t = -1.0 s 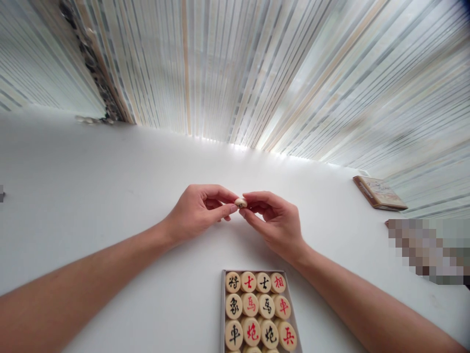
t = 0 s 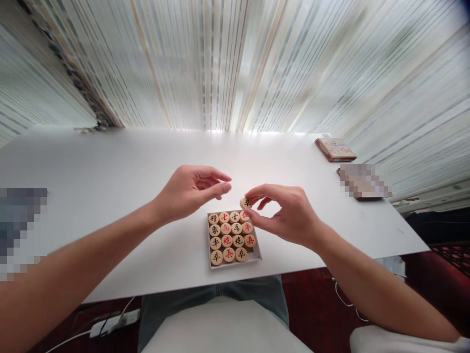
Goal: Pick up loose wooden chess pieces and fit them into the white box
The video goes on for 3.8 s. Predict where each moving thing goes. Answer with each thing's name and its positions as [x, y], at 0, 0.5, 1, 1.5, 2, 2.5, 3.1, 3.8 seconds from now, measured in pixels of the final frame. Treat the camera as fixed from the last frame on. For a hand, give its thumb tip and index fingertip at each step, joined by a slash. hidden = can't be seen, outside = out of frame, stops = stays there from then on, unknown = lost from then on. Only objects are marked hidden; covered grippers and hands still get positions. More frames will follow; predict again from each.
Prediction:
round wooden chess piece with black character: [246, 203] [258, 251] [253, 252] [251, 252] [251, 252] [251, 252] hidden hidden
left hand: [234, 188]/[232, 182] [210, 174]/[211, 175] [207, 175]/[207, 177] [199, 167]/[200, 169] [209, 170]/[207, 169] [216, 179]/[218, 176] [219, 173]/[221, 173] [219, 172]/[221, 166]
right hand: [246, 209]/[248, 203] [262, 258]/[257, 250] [264, 264]/[256, 259] [268, 256]/[257, 253] [229, 165]/[228, 169] [214, 171]/[216, 180] [213, 173]/[215, 177] [217, 169]/[215, 173]

